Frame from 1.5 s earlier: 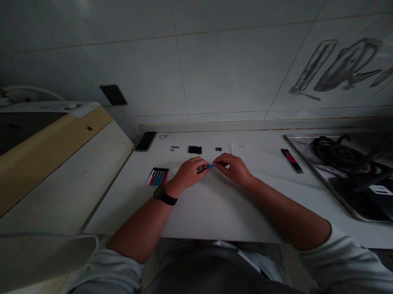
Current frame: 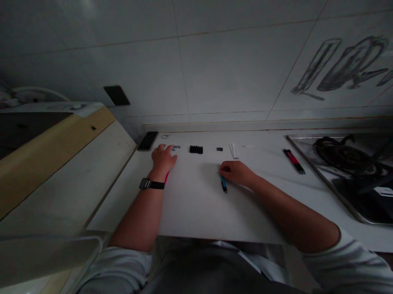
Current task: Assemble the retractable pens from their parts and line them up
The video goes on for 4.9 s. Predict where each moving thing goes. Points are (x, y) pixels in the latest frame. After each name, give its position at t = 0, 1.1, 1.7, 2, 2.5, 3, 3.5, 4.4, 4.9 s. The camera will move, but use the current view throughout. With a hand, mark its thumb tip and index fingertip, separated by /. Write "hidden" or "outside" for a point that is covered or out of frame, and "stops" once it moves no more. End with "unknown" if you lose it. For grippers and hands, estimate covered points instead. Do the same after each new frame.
black pen grip section: hidden hidden hidden (203, 150) (205, 151) (216, 148) (218, 152) (214, 156) (213, 157)
small silver pen tip: (174, 149) (175, 153) hidden hidden hidden hidden (207, 151) (206, 155) (207, 157)
left hand: (175, 156)/(172, 146) (176, 157)/(176, 154) (187, 158)/(189, 156) (190, 160)/(192, 155) (189, 158)/(192, 156) (194, 158)/(197, 156) (206, 154)/(207, 153) (206, 157)/(205, 155) (208, 159)/(207, 157)
right hand: (222, 172)/(221, 173) (222, 165)/(219, 164) (217, 157)/(213, 155) (208, 153)/(204, 149) (209, 150)/(205, 150) (217, 151)/(214, 149) (220, 156)/(217, 152) (220, 159)/(217, 156) (219, 160)/(216, 157)

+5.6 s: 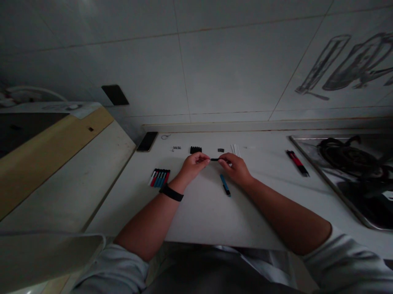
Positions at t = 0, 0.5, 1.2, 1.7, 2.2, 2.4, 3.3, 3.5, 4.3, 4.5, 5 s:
right hand: (219, 161)/(218, 161) (220, 162)/(219, 158) (219, 163)/(218, 159) (220, 163)/(219, 160) (217, 167)/(214, 165) (222, 160)/(219, 155) (230, 156)/(227, 156) (227, 156)/(223, 156) (217, 164)/(214, 164) (222, 157)/(220, 157) (244, 155)/(239, 153)

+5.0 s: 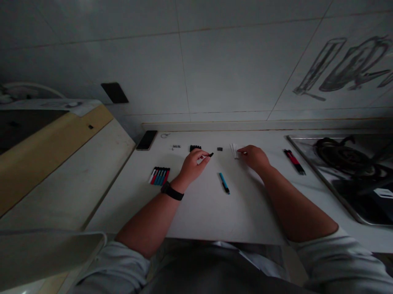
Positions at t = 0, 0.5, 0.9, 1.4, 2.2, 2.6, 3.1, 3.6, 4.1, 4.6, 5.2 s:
blue pen barrel with black clicker: (225, 184) (225, 184) (225, 184) (225, 184) (225, 184) (225, 184) (225, 184) (225, 184) (225, 184) (222, 173) (231, 153)
black pen grip section: (209, 155) (210, 155) (210, 156) (211, 157) (209, 160) (209, 161) (210, 164) (208, 157) (205, 154) stops
white ink refill: (237, 152) (238, 151) (238, 152) (237, 156) (224, 161) (218, 161) (218, 165) (218, 157) (215, 150) (214, 150) (216, 153)
left hand: (208, 158)/(209, 156) (208, 158)/(209, 157) (209, 159)/(210, 158) (210, 159)/(210, 159) (208, 163)/(208, 161) (210, 164)/(209, 163) (212, 167)/(212, 165) (208, 160)/(208, 158) (204, 156)/(204, 154) stops
right hand: (243, 154)/(238, 152) (242, 155)/(238, 153) (243, 156)/(239, 155) (243, 158)/(238, 157) (232, 161)/(229, 163) (225, 161)/(222, 163) (219, 164)/(216, 164) (226, 157)/(224, 158) (221, 167)/(222, 158) (221, 171)/(217, 166) (227, 155)/(227, 153)

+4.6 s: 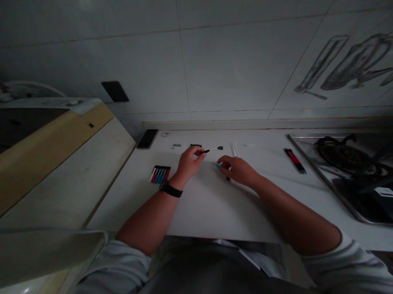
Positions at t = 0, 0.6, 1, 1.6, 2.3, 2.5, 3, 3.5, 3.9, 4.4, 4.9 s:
blue pen barrel with black clicker: (223, 171) (231, 151) (229, 153) (222, 159) (221, 160) (222, 159) (221, 160) (217, 147) (217, 148) (219, 149) (220, 152)
left hand: (204, 155)/(204, 152) (205, 155)/(205, 153) (206, 157)/(206, 155) (211, 161)/(212, 159) (211, 160)/(212, 160) (211, 160)/(212, 159) (211, 160)/(211, 159) (202, 152)/(202, 150) (202, 153)/(203, 151) (203, 153)/(204, 152) (207, 155)/(205, 150)
right hand: (222, 170)/(217, 165) (227, 154)/(228, 152) (227, 155)/(224, 154) (221, 161)/(218, 160) (220, 162)/(217, 157) (221, 162)/(220, 159) (221, 161)/(220, 160) (228, 152)/(230, 144) (229, 153)/(227, 147) (230, 152)/(231, 145) (231, 152)/(229, 150)

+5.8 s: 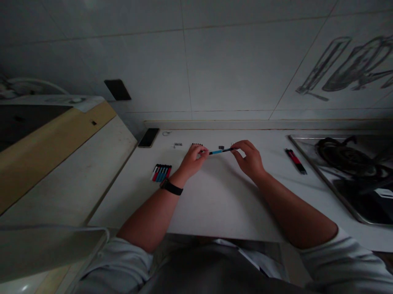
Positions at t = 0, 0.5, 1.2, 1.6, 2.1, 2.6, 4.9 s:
blue pen barrel with black clicker: (223, 150) (222, 151) (221, 150) (224, 154) (236, 147) (236, 147) hidden
black pen grip section: (209, 154) (208, 154) (207, 154) (217, 165) (232, 162) (232, 161) hidden
left hand: (207, 153)/(207, 152) (208, 154)/(209, 155) (208, 154)/(209, 156) (217, 164)/(217, 166) (217, 161)/(218, 162) (216, 161)/(217, 164) (216, 165)/(215, 167)
right hand: (233, 150)/(231, 149) (233, 151)/(231, 149) (230, 151)/(232, 146) (227, 154)/(228, 154) (235, 147)/(238, 137) (236, 145)/(238, 137) unknown

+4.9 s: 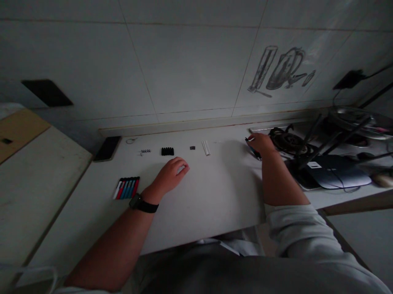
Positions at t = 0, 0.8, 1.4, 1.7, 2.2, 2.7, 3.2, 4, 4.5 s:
red pen barrel with black clicker: (135, 188) (135, 188) (135, 188) (135, 188) (135, 188) (135, 188) (143, 186) (181, 171) (180, 161)
left hand: (188, 167)/(188, 169) (189, 168)/(189, 168) (188, 167)/(189, 167) (187, 166)/(188, 166) (185, 167)/(186, 167) (138, 171)/(137, 166) (147, 176)/(142, 173) (184, 173)/(186, 171) (185, 161)/(181, 159)

